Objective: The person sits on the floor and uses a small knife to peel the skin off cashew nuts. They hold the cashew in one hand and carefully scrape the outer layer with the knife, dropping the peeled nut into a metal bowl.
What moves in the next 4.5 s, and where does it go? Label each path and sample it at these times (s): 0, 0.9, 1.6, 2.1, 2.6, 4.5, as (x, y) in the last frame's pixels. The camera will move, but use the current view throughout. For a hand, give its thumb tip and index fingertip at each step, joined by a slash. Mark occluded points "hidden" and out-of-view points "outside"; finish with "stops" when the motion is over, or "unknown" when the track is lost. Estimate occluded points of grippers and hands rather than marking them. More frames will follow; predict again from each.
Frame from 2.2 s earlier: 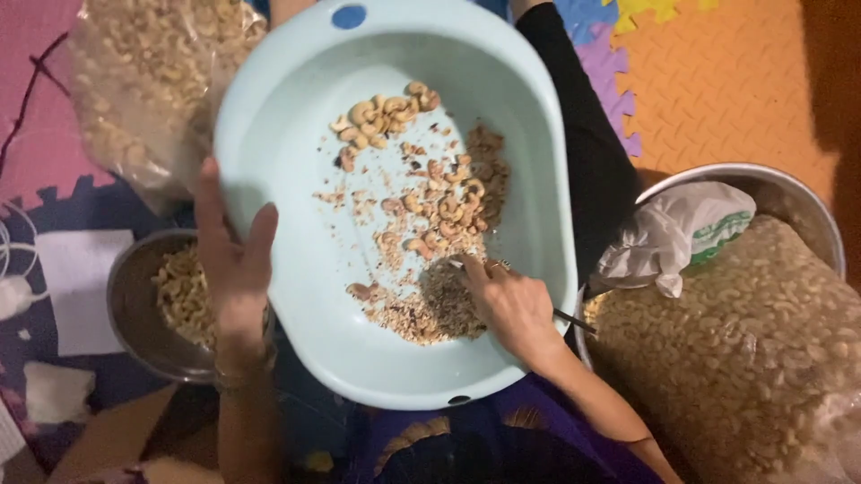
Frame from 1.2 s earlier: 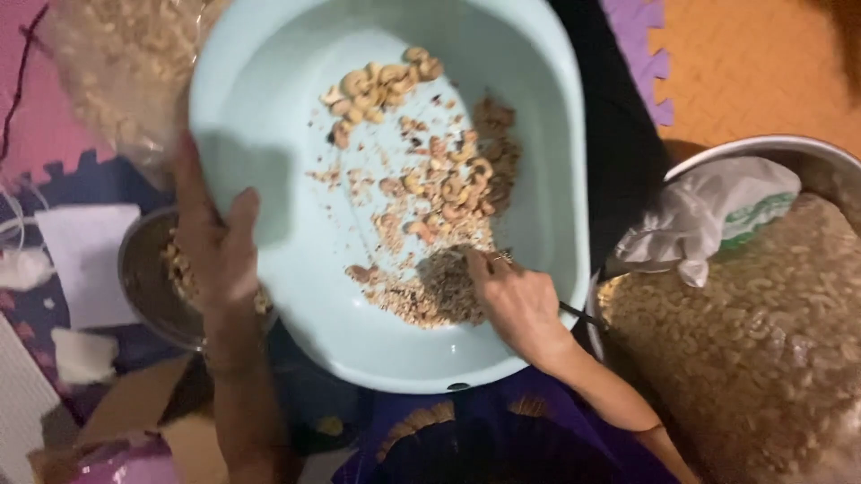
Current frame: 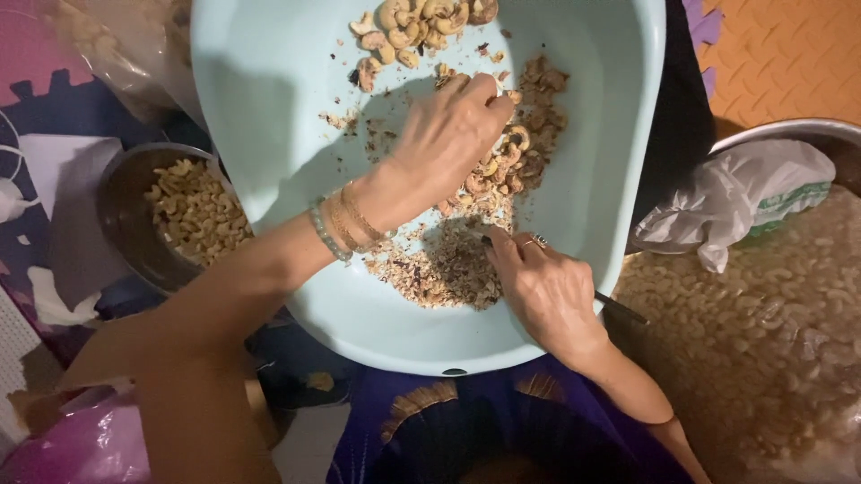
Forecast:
small black-handled knife: (557, 277) (555, 271) (549, 272) (549, 274) (546, 277) (540, 281)
bunch of unpeeled cashews: (500, 155) (500, 155) (484, 164) (480, 153) hidden (435, 65)
left hand: (446, 122)/(487, 113) (426, 114)/(436, 87) (468, 124)/(471, 119) (443, 112)/(462, 102) unknown
right hand: (496, 248)/(495, 228) (499, 243)/(497, 227) (490, 246)/(489, 229) (494, 245)/(487, 230) (498, 247)/(485, 236) (485, 260)/(477, 249)

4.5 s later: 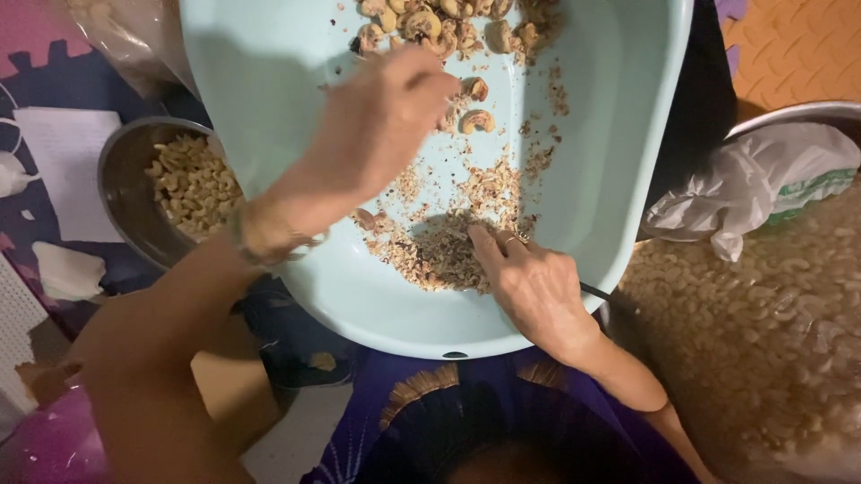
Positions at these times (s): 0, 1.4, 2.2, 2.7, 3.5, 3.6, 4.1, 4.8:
small black-handled knife: (546, 266) (541, 235) (528, 258) (533, 253) (532, 240) (531, 241) (532, 236) (540, 255)
single cashew nut: hidden (443, 190) (447, 236) (442, 239) (459, 221) (456, 225) (461, 220) (460, 218)
left hand: (437, 91)/(442, 86) (425, 205)/(443, 168) (437, 253)/(458, 214) (428, 256)/(449, 215) (450, 239)/(460, 204) (442, 236)/(458, 202) (449, 231)/(457, 200) (442, 234)/(464, 191)
right hand: (489, 243)/(482, 231) (505, 237)/(490, 203) (488, 265)/(472, 234) (487, 245)/(476, 224) (492, 215)/(481, 202) (507, 207)/(485, 201) (472, 235)/(473, 198) (500, 257)/(484, 226)

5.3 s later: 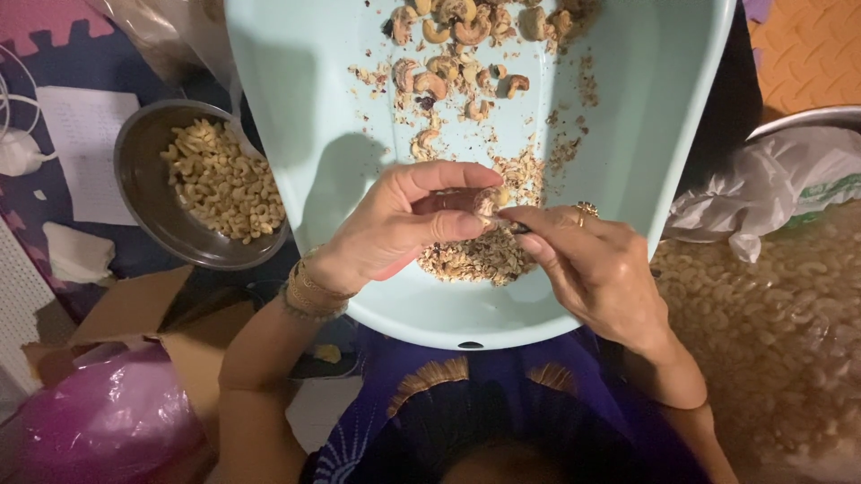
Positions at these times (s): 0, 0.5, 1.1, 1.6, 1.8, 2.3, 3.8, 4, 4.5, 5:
right hand: (524, 244)/(508, 211) (522, 245)/(506, 213) (517, 227)/(511, 202) (531, 232)/(516, 203) (527, 247)/(508, 213) (526, 214)/(515, 196) (517, 233)/(510, 206) (517, 227)/(511, 201) (522, 217)/(515, 191) (523, 224)/(514, 200)

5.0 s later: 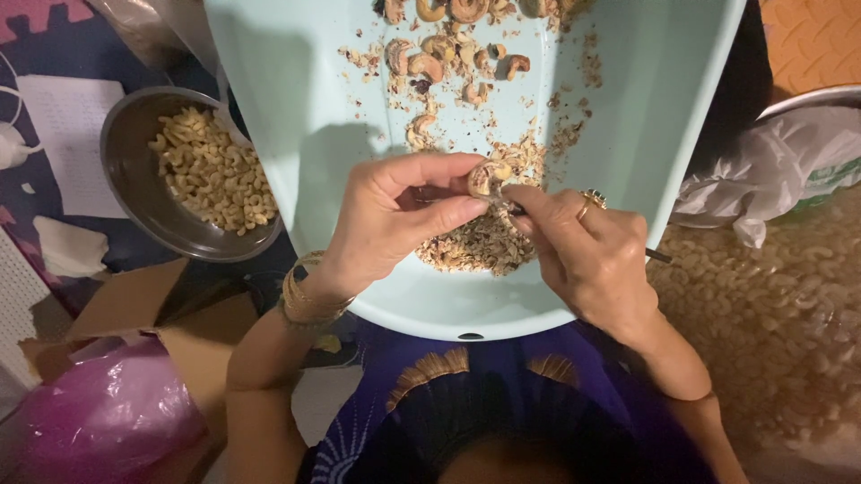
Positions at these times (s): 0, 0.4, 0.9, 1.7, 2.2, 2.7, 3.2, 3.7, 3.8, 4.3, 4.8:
small black-handled knife: (579, 229) (576, 227) (576, 225) (574, 223) (574, 222) (575, 217) (572, 214) (573, 211) (566, 215) (560, 215) (573, 212)
single cashew nut: (483, 176) (479, 178) (478, 173) (482, 172) (484, 170) (483, 168) (478, 162) (473, 159) (474, 161) (475, 165) (480, 168)
left hand: (482, 211)/(485, 163) (477, 211)/(479, 168) (472, 206)/(475, 165) (476, 204)/(478, 169) (474, 203)/(474, 173) (472, 200)/(471, 172) (468, 195)/(466, 170) (467, 192)/(474, 156) (468, 193)/(473, 160) (472, 194)/(469, 170) (475, 196)/(473, 170)
right hand: (525, 215)/(516, 189) (524, 206)/(509, 184) (518, 201)/(512, 178) (525, 203)/(515, 181) (519, 203)/(513, 180) (511, 190)/(518, 165) (507, 182)/(516, 160) (526, 189)/(523, 160) (514, 192)/(513, 164) (509, 195)/(505, 170) (528, 188)/(525, 160)

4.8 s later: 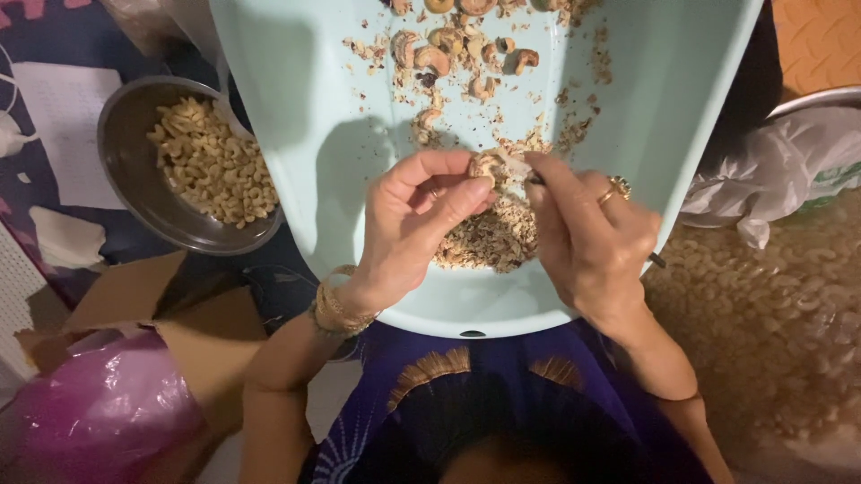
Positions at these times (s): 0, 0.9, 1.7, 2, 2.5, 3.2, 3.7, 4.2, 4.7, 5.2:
small black-handled knife: (580, 210) (560, 213) (564, 209) (582, 193) (561, 216) (555, 213) (576, 196) (559, 208) stops
single cashew nut: (486, 164) (482, 162) (481, 157) (489, 167) (479, 156) (479, 156) (488, 167) (473, 153) (474, 152) (480, 159)
right hand: (534, 185)/(532, 155) (508, 191)/(507, 169) (497, 179)/(508, 150) (525, 156)/(529, 132) (503, 189)/(507, 164) (501, 188)/(501, 165) (511, 166)/(511, 139) (512, 183)/(510, 158) (511, 180)/(512, 155) (519, 184)/(515, 157)

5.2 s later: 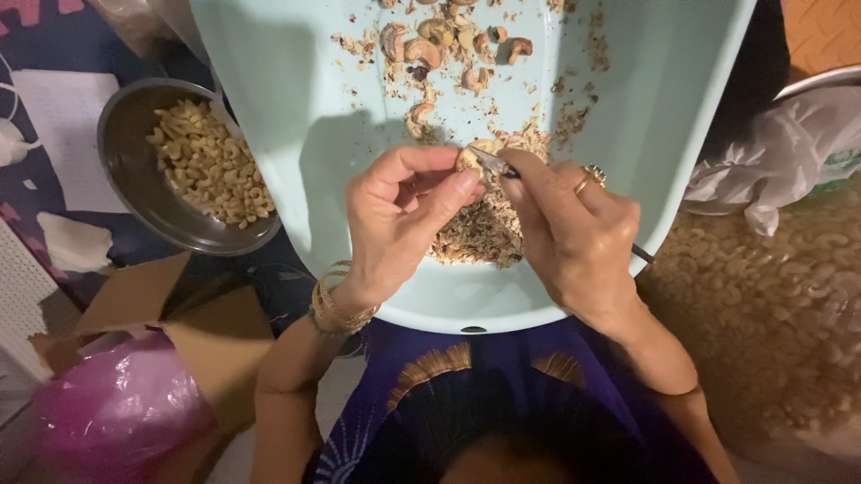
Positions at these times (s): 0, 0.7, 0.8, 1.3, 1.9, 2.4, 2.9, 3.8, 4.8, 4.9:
small black-handled knife: (561, 203) (557, 201) (559, 200) (572, 194) (556, 198) (566, 196) (563, 192) (558, 186) (543, 199) (543, 198)
left hand: (472, 186)/(463, 163) (466, 183)/(458, 163) (469, 187)/(463, 167) (460, 183)/(466, 146) (456, 177)/(467, 136) (457, 182)/(461, 145) (471, 193)/(471, 150) (467, 184)/(470, 137) (454, 175)/(453, 146) (453, 176)/(453, 145)
right hand: (514, 179)/(509, 152) (503, 171)/(504, 148) (503, 165)/(508, 140) (533, 178)/(520, 145) (506, 186)/(504, 155) (513, 173)/(525, 147) (512, 182)/(508, 150) (503, 173)/(502, 167) (498, 187)/(498, 162) (499, 185)/(497, 159)

